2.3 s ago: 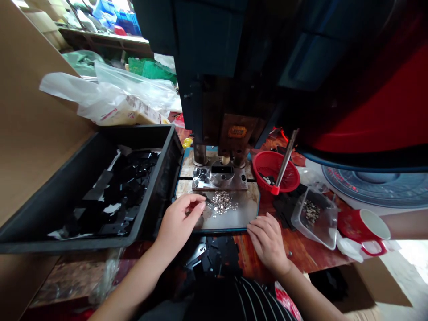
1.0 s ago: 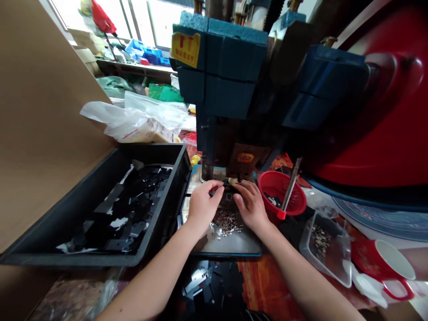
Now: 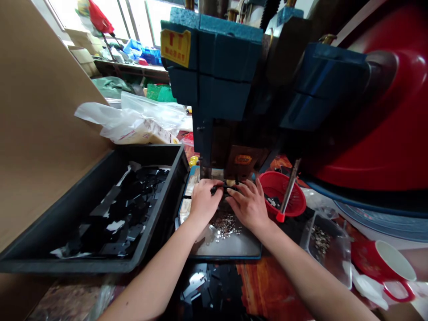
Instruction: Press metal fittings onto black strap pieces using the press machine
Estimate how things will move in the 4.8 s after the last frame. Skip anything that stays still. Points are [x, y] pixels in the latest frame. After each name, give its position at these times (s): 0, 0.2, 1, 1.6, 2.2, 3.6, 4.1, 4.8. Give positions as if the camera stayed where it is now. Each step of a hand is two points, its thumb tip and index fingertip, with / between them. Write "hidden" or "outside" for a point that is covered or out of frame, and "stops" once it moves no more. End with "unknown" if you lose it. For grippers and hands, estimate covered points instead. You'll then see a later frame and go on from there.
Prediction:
left hand: [220, 188]/[222, 185] [217, 186]/[219, 182] [195, 232]/[199, 226] [198, 306]/[208, 287] [195, 301]/[195, 301] [211, 231]/[209, 224] [216, 238]/[217, 230] [218, 229]/[222, 221]
right hand: [228, 198]/[227, 191] [243, 197]/[239, 192] [266, 210]/[257, 207] [272, 193]/[274, 193] [222, 239]/[220, 241] [224, 235]/[221, 231] [231, 237]/[225, 238] [235, 227]/[229, 224]

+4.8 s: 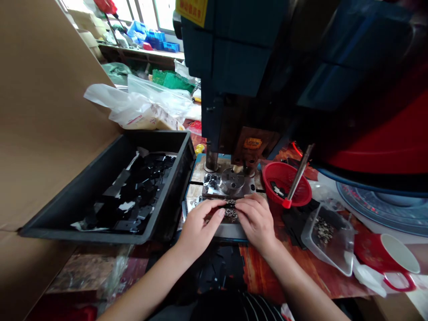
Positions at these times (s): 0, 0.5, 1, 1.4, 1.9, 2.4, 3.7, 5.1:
black strap piece: [229, 205] [231, 212] [232, 219] [230, 217] [232, 193] [230, 177] stops
left hand: [223, 211]/[227, 204] [221, 213]/[218, 205] [221, 216]/[219, 211] [222, 214]/[223, 213] [224, 191]/[223, 192] [227, 175]/[224, 171] [213, 237]/[216, 223] [218, 241]/[222, 220]
right hand: [240, 211]/[234, 208] [244, 220]/[241, 206] [238, 226]/[238, 208] [240, 219]/[237, 223] [239, 195]/[237, 191] [239, 176]/[240, 175] [254, 244]/[245, 240] [225, 226]/[216, 220]

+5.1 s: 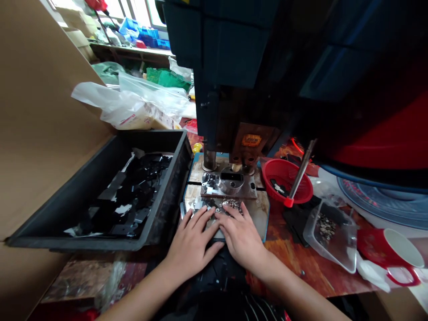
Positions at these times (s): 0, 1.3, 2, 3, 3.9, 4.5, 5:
left hand: [219, 242]/[222, 220] [219, 243]/[226, 240] [220, 178]/[221, 173] [224, 174]/[225, 172] [208, 173]/[215, 173] [199, 230]/[202, 223] [203, 239]/[208, 231]
right hand: [226, 227]/[216, 221] [247, 197]/[244, 197] [232, 183]/[230, 176] [235, 186]/[233, 176] [290, 202]/[273, 199] [242, 178]/[243, 174] [290, 185]/[290, 181]

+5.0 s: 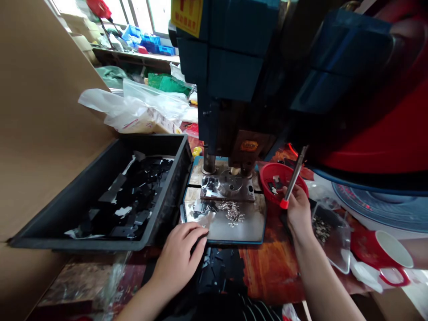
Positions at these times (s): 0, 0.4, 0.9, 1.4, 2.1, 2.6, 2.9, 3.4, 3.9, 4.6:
black strap piece: hidden hidden hidden hidden hidden hidden [234, 248] [232, 237] [234, 236] [227, 176]
left hand: [202, 240]/[207, 232] [209, 224]/[210, 215] [206, 230]/[210, 221] [202, 235]/[208, 227] [210, 212]/[215, 205] [212, 211]/[216, 204] [229, 239]/[234, 226] [224, 233]/[224, 227] [224, 240]/[226, 230] [225, 177]/[228, 172]
right hand: [286, 187]/[286, 184] [242, 225]/[240, 224] [246, 224]/[244, 225] [242, 199]/[242, 202] [243, 211]/[238, 203] [234, 282]/[241, 258] [242, 257]/[238, 252] [240, 243]/[235, 234] [248, 242]/[241, 241] [236, 178]/[235, 175]

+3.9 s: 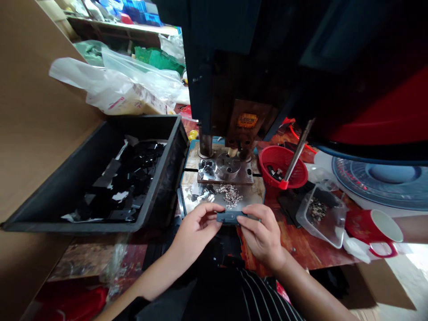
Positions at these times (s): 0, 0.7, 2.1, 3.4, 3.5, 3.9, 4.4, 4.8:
black strap piece: [230, 217] [224, 159] [227, 161] stops
left hand: [220, 221]/[223, 211] [221, 160]/[224, 155] [211, 196]/[219, 188] [221, 159]/[221, 159] [220, 159]/[220, 158] [220, 159]/[220, 159] [217, 158]/[218, 153] [200, 182]/[203, 177]
right hand: [244, 222]/[237, 221] [233, 161]/[232, 159] [253, 224]/[246, 223] [234, 169]/[230, 162] [233, 170]/[230, 161] [231, 170]/[229, 162] [240, 170]/[237, 165] [283, 188]/[266, 188]

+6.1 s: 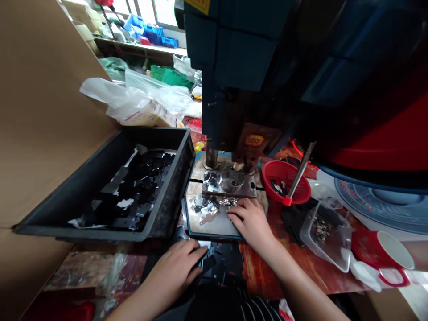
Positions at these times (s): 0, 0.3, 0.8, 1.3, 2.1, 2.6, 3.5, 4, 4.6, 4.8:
black strap piece: hidden hidden hidden hidden hidden [232, 258] [230, 242] [234, 216] [229, 171] [229, 170]
left hand: [196, 267]/[209, 252] [198, 268]/[208, 251] [195, 260]/[204, 251] [201, 253]/[204, 249] [207, 275]/[217, 264] [222, 265]/[227, 249] [217, 246]/[223, 233] [223, 215]/[226, 209] [226, 172]/[229, 168] [224, 172]/[230, 166]
right hand: [229, 214]/[226, 213] [226, 213]/[225, 213] [235, 172]/[235, 173] [236, 234]/[230, 234] [242, 267]/[228, 258] [239, 260]/[245, 264] [237, 244]/[236, 236] [244, 214]/[238, 211] [238, 173]/[236, 171] [238, 172]/[235, 170]

